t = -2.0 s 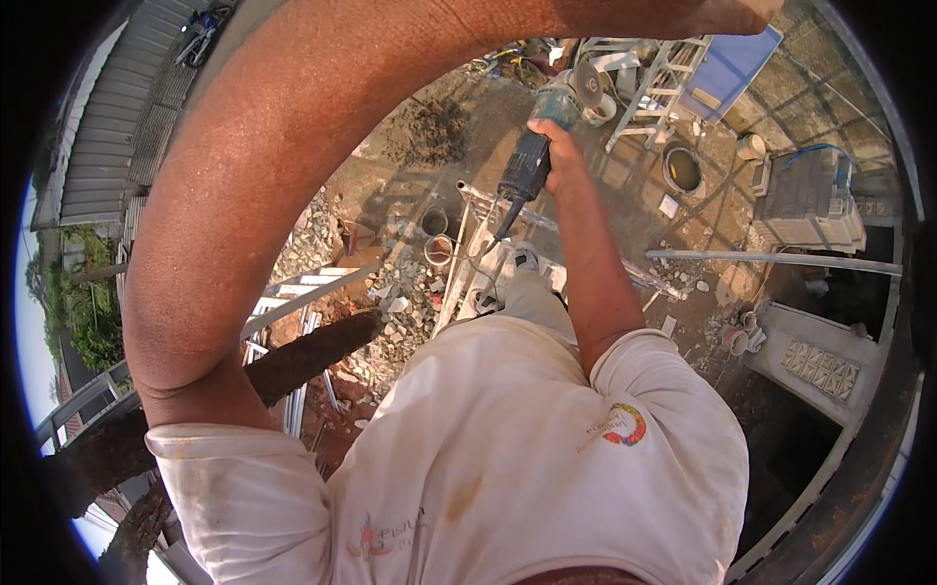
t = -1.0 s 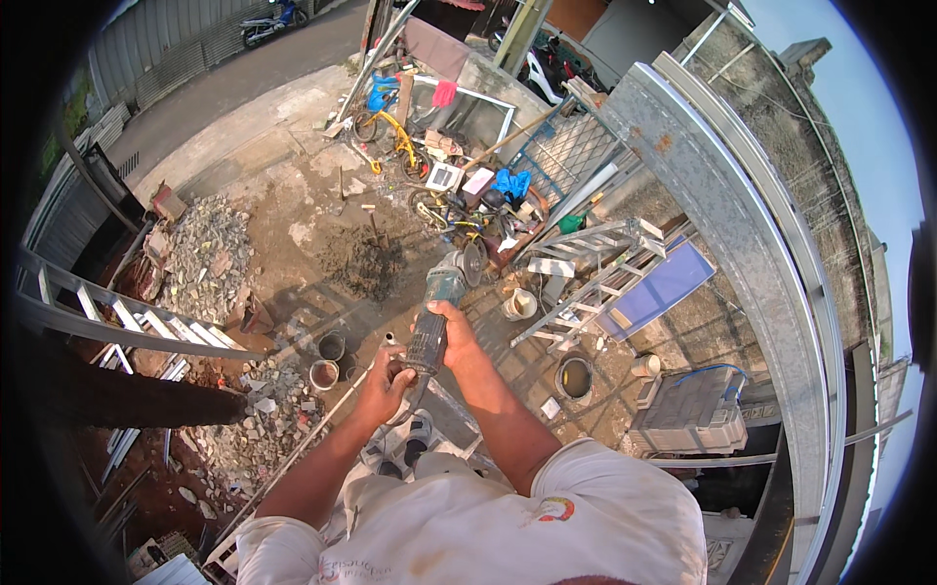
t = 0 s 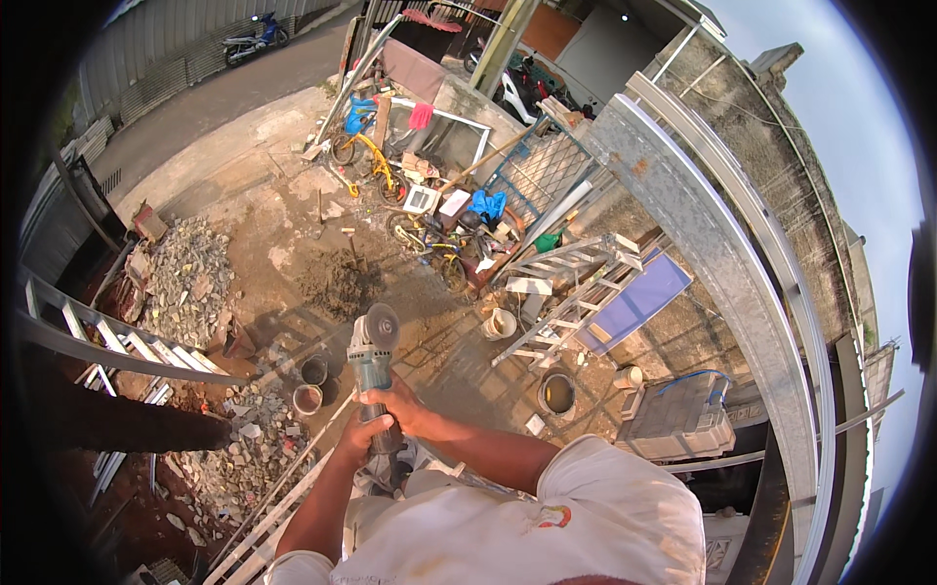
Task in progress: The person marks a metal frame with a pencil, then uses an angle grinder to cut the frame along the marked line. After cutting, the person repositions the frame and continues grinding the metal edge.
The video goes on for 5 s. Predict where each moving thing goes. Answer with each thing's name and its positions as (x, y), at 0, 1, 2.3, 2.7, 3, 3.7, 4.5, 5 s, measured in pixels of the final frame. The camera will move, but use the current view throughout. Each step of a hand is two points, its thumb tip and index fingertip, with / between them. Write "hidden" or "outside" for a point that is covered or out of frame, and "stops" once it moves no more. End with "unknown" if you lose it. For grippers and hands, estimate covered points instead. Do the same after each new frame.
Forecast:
teal angle grinder: (373, 373) (276, 344) (342, 341) (366, 311) (411, 299) (398, 308) (402, 303) (409, 285)
wide galvanized metal beam: (732, 278) hidden (741, 289) (733, 288) (726, 283) (742, 295) stops
left hand: (388, 419)/(390, 403) (314, 382)/(304, 368) (349, 377)/(344, 360) (367, 356)/(369, 341) (397, 358)/(407, 341) (379, 370)/(404, 358) (368, 405)/(349, 351) (381, 386)/(361, 342)

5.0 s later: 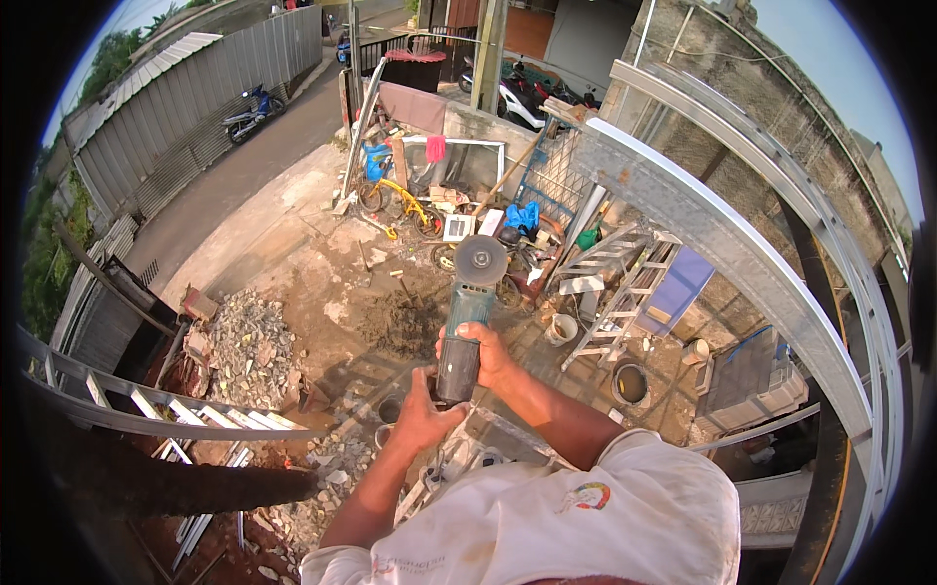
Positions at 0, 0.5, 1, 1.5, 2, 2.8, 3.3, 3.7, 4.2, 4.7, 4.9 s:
teal angle grinder: (468, 314) (464, 243) (498, 174) (500, 177) (499, 175) (498, 174) (495, 173) (491, 170) (487, 164) stops
left hand: (461, 403)/(437, 370) (464, 320)/(439, 291) (495, 252)/(461, 224) (496, 245)/(461, 219) (493, 244)/(461, 217) (489, 246)/(458, 211) (487, 246)/(456, 215) (482, 244)/(450, 210) (471, 239)/(440, 205) (461, 235)/(432, 202) (461, 235)/(431, 201)
right hand: (463, 328)/(443, 330) (437, 267)/(451, 244) (468, 200)/(482, 175) (473, 199)/(485, 172) (474, 199)/(485, 169) (471, 197)/(483, 167) (470, 197)/(481, 163) (468, 192)/(477, 165) (461, 184)/(473, 161) stops

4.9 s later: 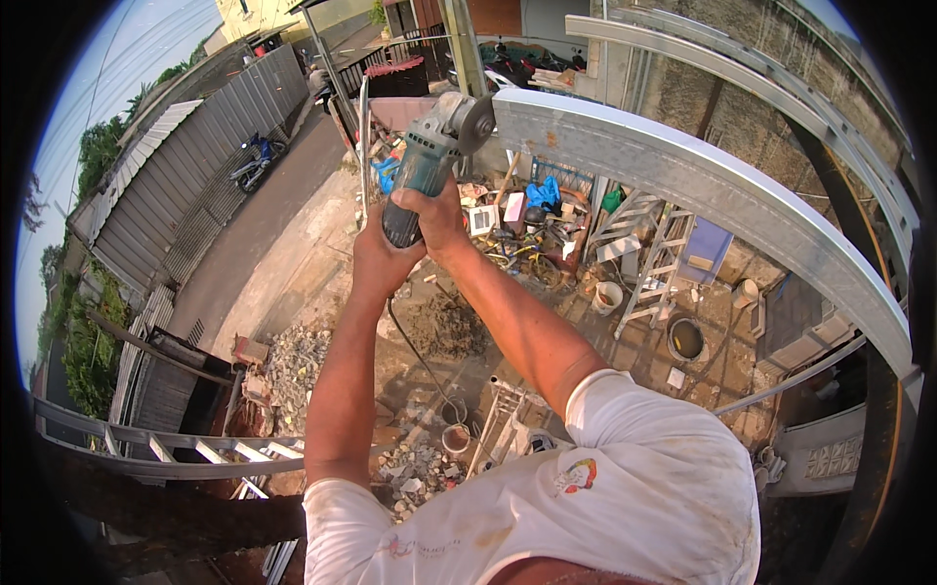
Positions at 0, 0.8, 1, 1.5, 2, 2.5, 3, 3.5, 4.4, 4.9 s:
teal angle grinder: (426, 165) (423, 167) (427, 182) (479, 220) (485, 213) (490, 214) (499, 209) (496, 208) (488, 194) (484, 196)
left hand: (429, 240)/(394, 216) (428, 241)/(393, 219) (440, 253)/(406, 236) (496, 283)/(460, 266) (500, 285)/(464, 268) (501, 281)/(467, 259) (511, 271)/(481, 253) (510, 272)/(476, 253) (494, 259)/(461, 233) (499, 261)/(462, 243)
right hand: (399, 193)/(412, 162) (396, 197)/(407, 163) (403, 214)/(413, 183) (458, 253)/(462, 221) (463, 252)/(467, 224) (469, 247)/(470, 222) (479, 241)/(479, 219) (477, 239)/(475, 219) (467, 225)/(473, 198) (463, 227)/(470, 198)

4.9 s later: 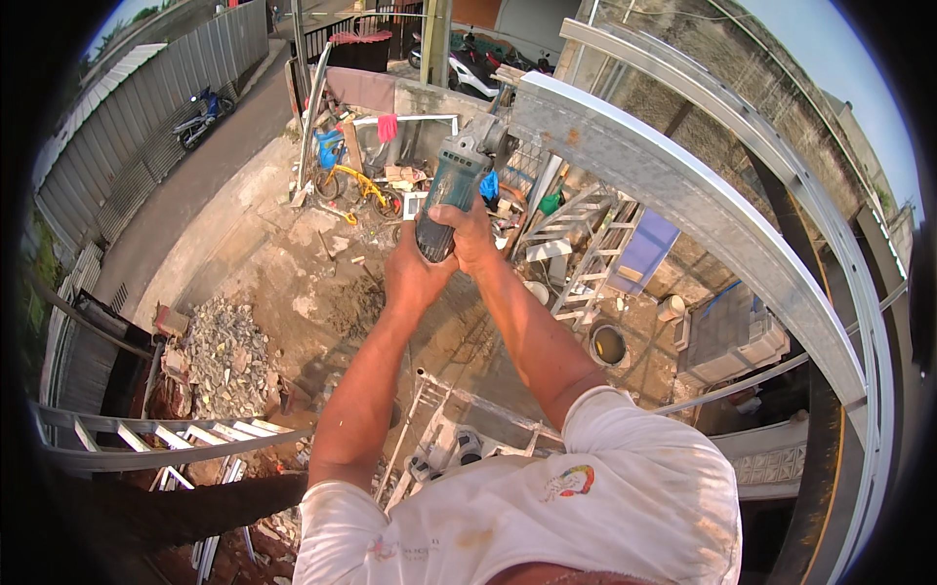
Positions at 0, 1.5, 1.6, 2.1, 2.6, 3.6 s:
teal angle grinder: (457, 183) (368, 310) (368, 316) (375, 319) (372, 330) (338, 449)
left hand: (462, 254)/(423, 230) (376, 395)/(347, 366) (375, 394)/(347, 371) (374, 397)/(354, 384) (386, 388)/(359, 383) (368, 474)/(358, 463)
right hand: (432, 212)/(440, 183) (354, 306)/(358, 307) (356, 312)/(362, 310) (358, 327)/(374, 319) (361, 345)/(374, 331) (501, 338)/(500, 303)

